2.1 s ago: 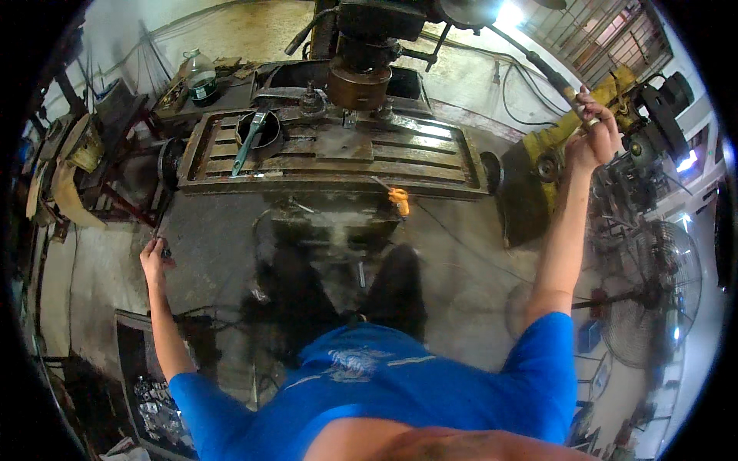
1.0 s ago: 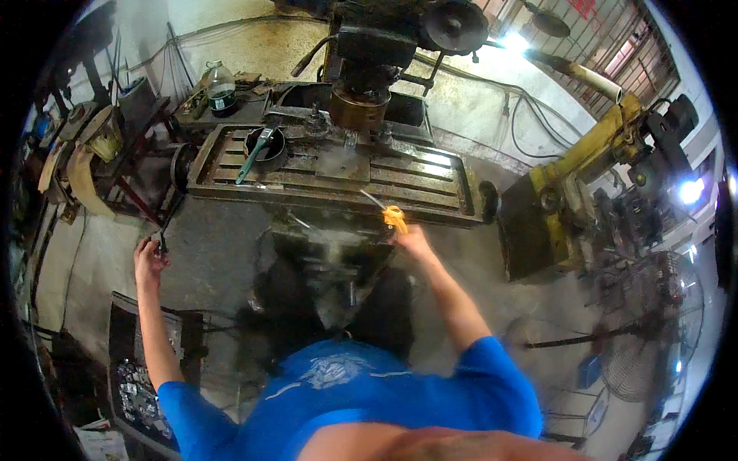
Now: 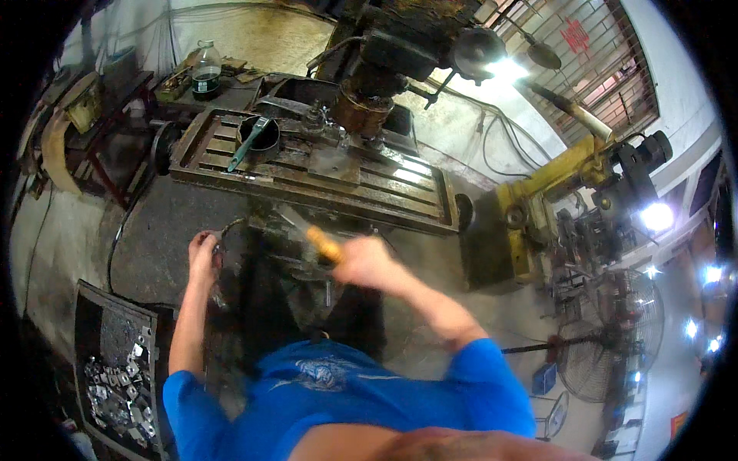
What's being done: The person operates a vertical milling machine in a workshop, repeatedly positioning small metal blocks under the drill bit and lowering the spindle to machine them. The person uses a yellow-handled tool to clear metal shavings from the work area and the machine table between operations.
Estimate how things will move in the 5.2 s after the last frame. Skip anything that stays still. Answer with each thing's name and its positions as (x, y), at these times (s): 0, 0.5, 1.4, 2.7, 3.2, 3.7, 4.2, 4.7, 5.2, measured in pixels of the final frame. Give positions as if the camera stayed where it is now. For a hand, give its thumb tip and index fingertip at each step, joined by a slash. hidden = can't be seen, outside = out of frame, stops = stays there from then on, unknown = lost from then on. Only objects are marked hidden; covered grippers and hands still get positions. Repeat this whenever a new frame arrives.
yellow-handled air blow gun: (321, 241) (358, 175) (398, 207) (378, 225) stops
long spindle feed lever: (567, 106) (567, 106) (567, 106) (567, 106) (533, 130) (530, 130) (537, 134) (539, 135) (526, 134)
small metal block: (216, 247) (208, 227) (344, 149) (342, 142) (346, 142) (346, 142) (347, 144) (348, 143) (359, 145)
left hand: (212, 235)/(215, 234) (215, 234)/(208, 217) (331, 165)/(329, 140) (331, 152)/(326, 135) (337, 153)/(332, 138) (338, 151)/(329, 137) (338, 152)/(332, 137) (339, 151)/(331, 137) (306, 147)/(310, 127)
right hand: (342, 272)/(352, 265) (366, 195)/(375, 193) (406, 237)/(403, 240) (582, 135)/(583, 114) (570, 184)/(559, 162) (565, 183)/(556, 165) (568, 180)/(562, 161) (571, 179)/(563, 161) (548, 189)/(549, 169)

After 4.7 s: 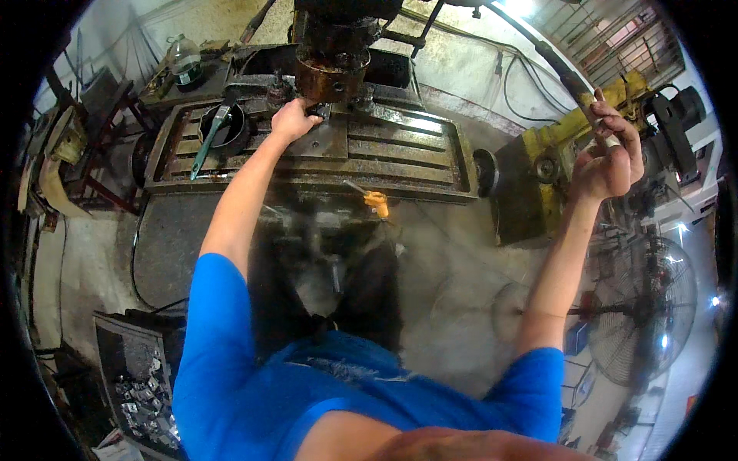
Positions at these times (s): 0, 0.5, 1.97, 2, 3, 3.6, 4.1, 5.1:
green-handled brush: (210, 141) (210, 141) (295, 119) (295, 120) (293, 139) (303, 138) (303, 135) (305, 120)
long spindle feed lever: (572, 82) (548, 77) (545, 90) (543, 88) (520, 97) (532, 93) (546, 84) (592, 19)
left hand: (320, 120)/(310, 106) (274, 127)/(274, 104) (280, 127)/(281, 127) (280, 129)/(281, 128) (275, 155)/(272, 146) (288, 154)/(286, 145) (287, 152)/(285, 142) (294, 138)/(291, 131)
right hand: (617, 147)/(605, 120) (586, 158)/(585, 129) (569, 164)/(571, 139) (568, 164)/(570, 140) (542, 175)/(535, 159) (558, 167)/(553, 150) (579, 157)/(577, 133) unknown

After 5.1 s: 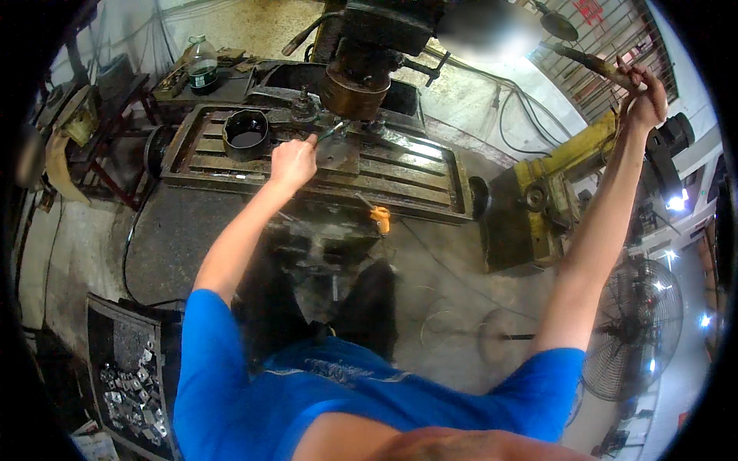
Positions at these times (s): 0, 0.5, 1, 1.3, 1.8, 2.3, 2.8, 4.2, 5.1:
yellow-handled air blow gun: (379, 217) (379, 217) (371, 215) (367, 212) (346, 266) (371, 213) (357, 176) (324, 270) (325, 272)
green-handled brush: (325, 135) (245, 124) (230, 140) stops
long spindle feed lever: (585, 60) (601, 67) hidden hidden hidden (597, 58) stops
left hand: (314, 149)/(312, 143) (233, 145)/(231, 131) (219, 143)/(208, 119) (280, 232)/(278, 209) (318, 225)/(317, 246) (291, 224)/(295, 221) (269, 230)/(273, 224) (151, 349)/(145, 342) (110, 305)/(109, 304)
right hand: (643, 71)/(635, 63) (637, 103)/(643, 77) (385, 235)/(380, 229) (371, 232)/(374, 229) (362, 293)/(360, 281) (385, 243)/(394, 240) (370, 200)/(379, 197) (354, 289)/(345, 282) (349, 291)/(337, 280)

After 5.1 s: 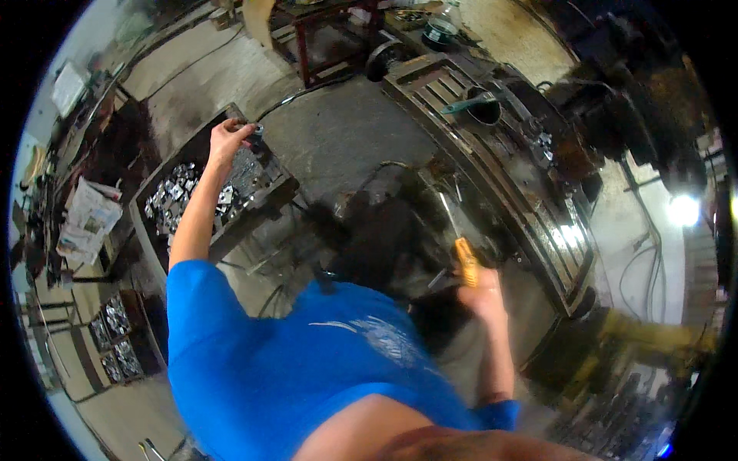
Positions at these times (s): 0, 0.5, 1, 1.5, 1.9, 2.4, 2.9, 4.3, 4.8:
yellow-handled air blow gun: (465, 258) (429, 218) (435, 226) (504, 263) (546, 254) (520, 255) stops
small metal block: (255, 130) (386, 153) (405, 155) (496, 189) (541, 173) (544, 174) (553, 172) (546, 165) (548, 166)
left hand: (252, 126)/(248, 125) (369, 147)/(364, 146) (388, 151)/(384, 146) (472, 179)/(468, 171) (528, 164)/(519, 161) (523, 175)/(512, 161) (534, 175)/(526, 157) (530, 167)/(529, 148) (531, 169)/(534, 153)
right hand: (464, 288)/(463, 272) (436, 255)/(441, 252) (443, 260)/(447, 257) (493, 289)/(495, 293) (531, 269)/(529, 263) (512, 285)/(515, 279) (560, 313)/(564, 298) (666, 334)/(670, 331) (673, 332)/(677, 330)

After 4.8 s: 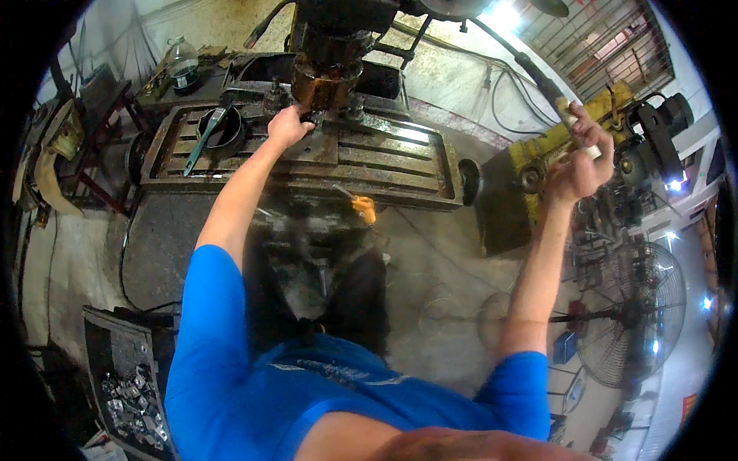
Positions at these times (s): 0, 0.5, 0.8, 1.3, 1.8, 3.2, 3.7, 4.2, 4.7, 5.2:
green-handled brush: (203, 141) (203, 141) (203, 141) (202, 131) (285, 122) (292, 147) (294, 147) (300, 141) (304, 135) (311, 129)
long spindle feed lever: (548, 88) (536, 95) (532, 89) (533, 90) (535, 94) (504, 106) (510, 102) (525, 94) (541, 85) (575, 50)
left hand: (312, 127)/(306, 111) (310, 127)/(301, 113) (286, 130)/(284, 111) (198, 155)/(194, 133) (275, 128)/(278, 124) (277, 161)/(275, 153) (277, 163)/(276, 149) (287, 157)/(282, 145) (292, 148)/(288, 141) (300, 143)/(298, 132)
right hand: (579, 147)/(582, 139) (562, 162)/(566, 152) (561, 158)/(566, 148) (561, 158)/(566, 148) (561, 160)/(565, 153) (519, 179)/(521, 178) (533, 173)/(531, 173) (552, 164)/(553, 164) (582, 142)/(577, 144) (638, 77)/(623, 77)

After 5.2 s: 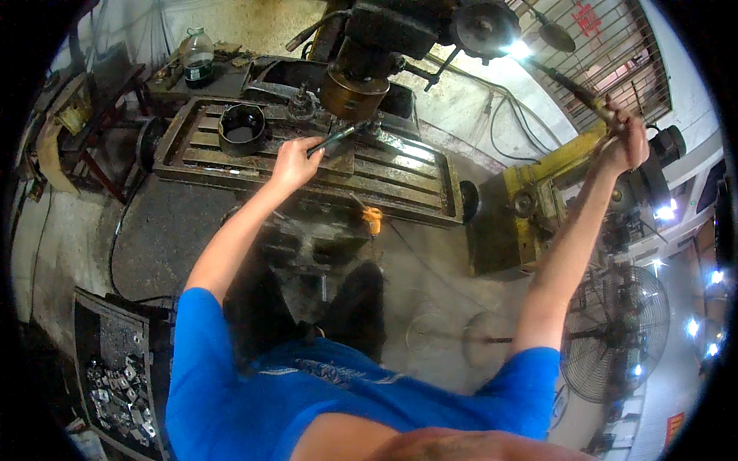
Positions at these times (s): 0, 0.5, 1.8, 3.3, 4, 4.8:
yellow-handled air blow gun: (371, 218) (371, 218) (358, 225) (341, 220) (314, 278) (293, 302)
green-handled brush: (333, 138) (309, 138) (227, 139) stops
long spindle feed lever: (580, 92) (585, 70) hidden (588, 72) hidden hidden
left hand: (321, 150)/(320, 139) (299, 150)/(302, 140) (353, 261)/(344, 250) (229, 246)/(234, 240) (107, 351)/(96, 334) (121, 348)/(110, 337)
right hand: (632, 118)/(619, 117) (637, 84)/(630, 81) (371, 245)/(376, 217) (361, 243)/(369, 238) (339, 299)/(329, 294) (321, 320)/(300, 306)

